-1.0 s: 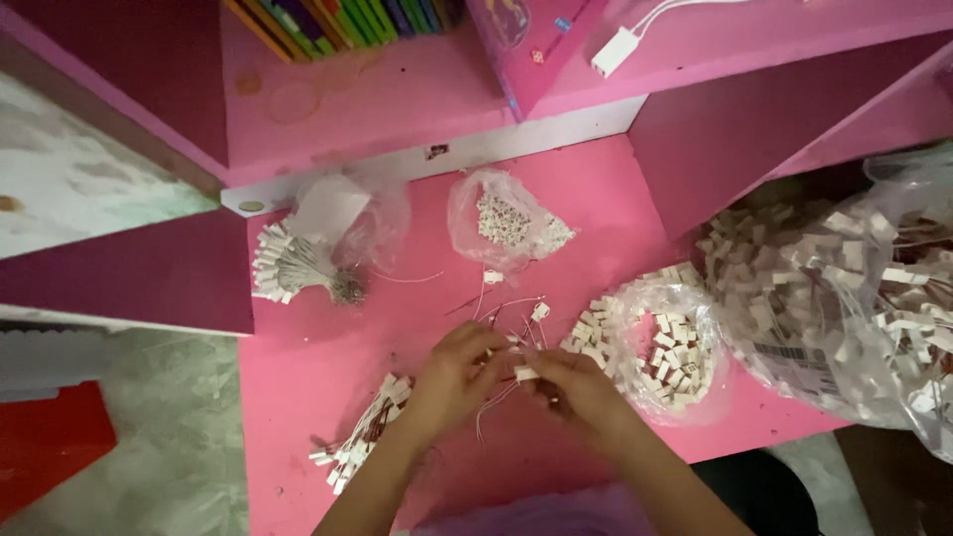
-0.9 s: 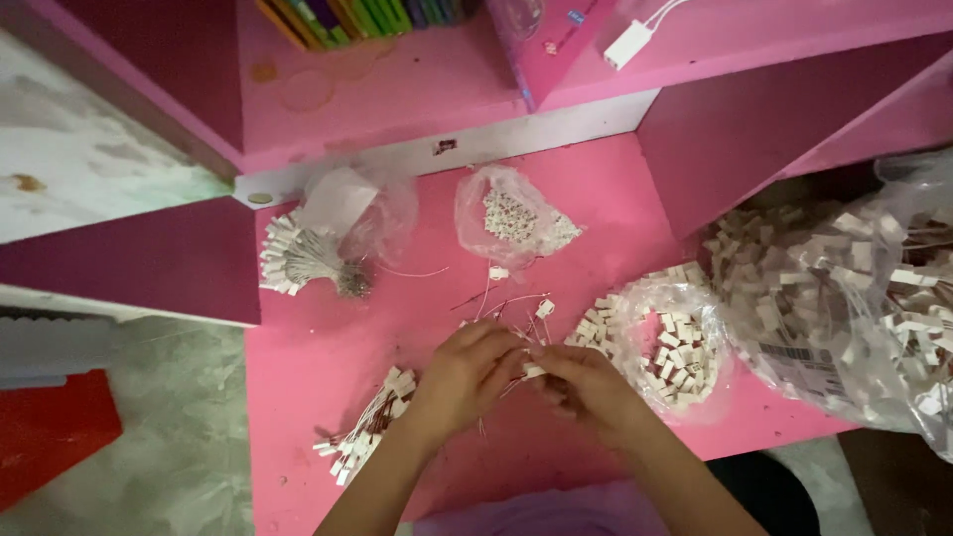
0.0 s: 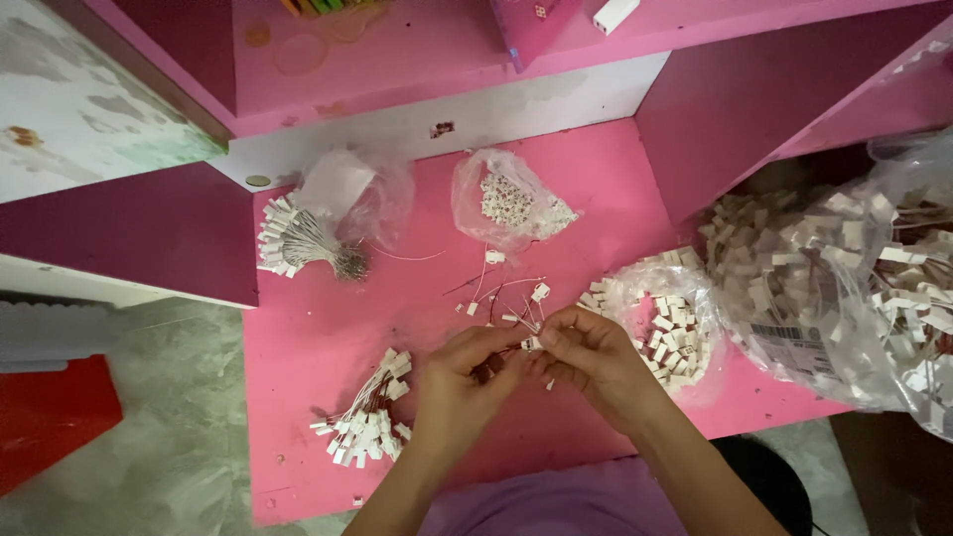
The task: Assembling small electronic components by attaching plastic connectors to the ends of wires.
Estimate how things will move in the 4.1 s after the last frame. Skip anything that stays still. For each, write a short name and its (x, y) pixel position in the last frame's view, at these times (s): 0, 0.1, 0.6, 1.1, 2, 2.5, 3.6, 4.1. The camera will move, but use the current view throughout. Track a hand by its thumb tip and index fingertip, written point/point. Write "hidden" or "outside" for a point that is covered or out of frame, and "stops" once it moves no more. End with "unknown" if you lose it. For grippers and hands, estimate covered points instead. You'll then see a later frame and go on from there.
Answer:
small white connector housing: (532, 344) (531, 344) (538, 353) (581, 374) (566, 381) (553, 401) (577, 354) (573, 346)
red wire with white plug: (503, 353) (504, 353) (511, 363) (573, 427) (563, 432) (556, 452) (556, 402) (538, 401)
white wire with white plug: hidden hidden hidden (547, 343) (511, 327) (506, 330) (499, 406) (485, 410)
left hand: (521, 359)/(522, 330) (520, 358)/(521, 331) (527, 363)/(530, 343) (502, 371)/(499, 363) (517, 351)/(520, 340) (487, 303)/(494, 305) (537, 341)/(543, 345) (522, 352)/(520, 360)
right hand: (551, 334)/(544, 335) (552, 335)/(545, 338) (551, 341)/(546, 347) (568, 342)/(585, 367) (540, 359)/(541, 364) (522, 380)/(527, 383) (558, 316)/(553, 323) (566, 309)/(559, 324)

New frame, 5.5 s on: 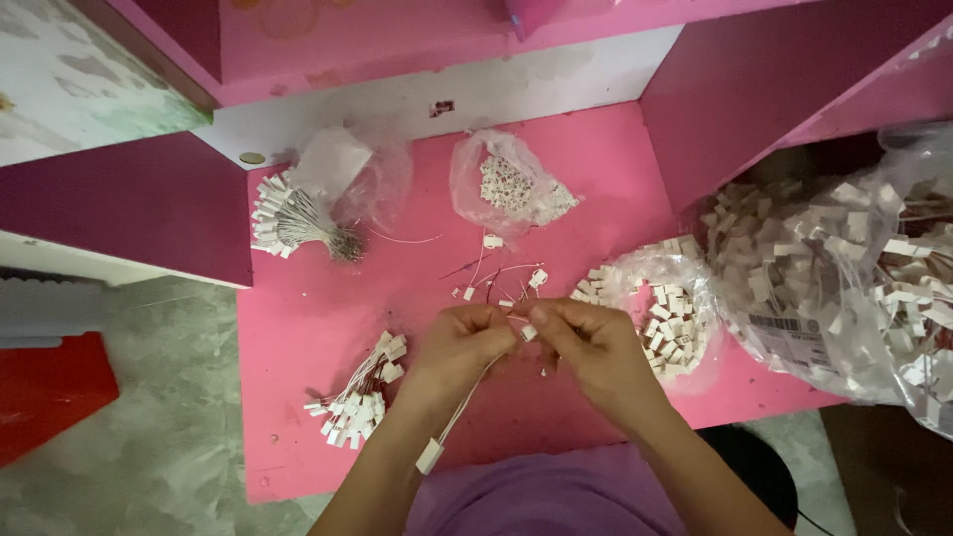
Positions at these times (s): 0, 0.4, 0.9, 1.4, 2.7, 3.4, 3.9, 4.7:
small white connector housing: (529, 332) (536, 329) (532, 341) (528, 337) (522, 358) (532, 352) (533, 332) (529, 374)
white wire with white plug: (465, 400) (486, 395) (499, 415) (474, 403) (465, 381) (484, 403) hidden hidden
left hand: (512, 336)/(510, 346) (521, 345)/(527, 346) (532, 349)/(526, 351) (509, 345)/(509, 350) (468, 308)/(466, 301) (518, 339)/(520, 319) (521, 346)/(518, 322) (519, 385)/(522, 365)
right hand: (536, 316)/(520, 319) (539, 316)/(525, 312) (539, 330)/(528, 325) (539, 322)/(524, 325) (524, 335)/(524, 354) (537, 330)/(527, 336) (548, 315)/(538, 321) (535, 357)/(532, 369)

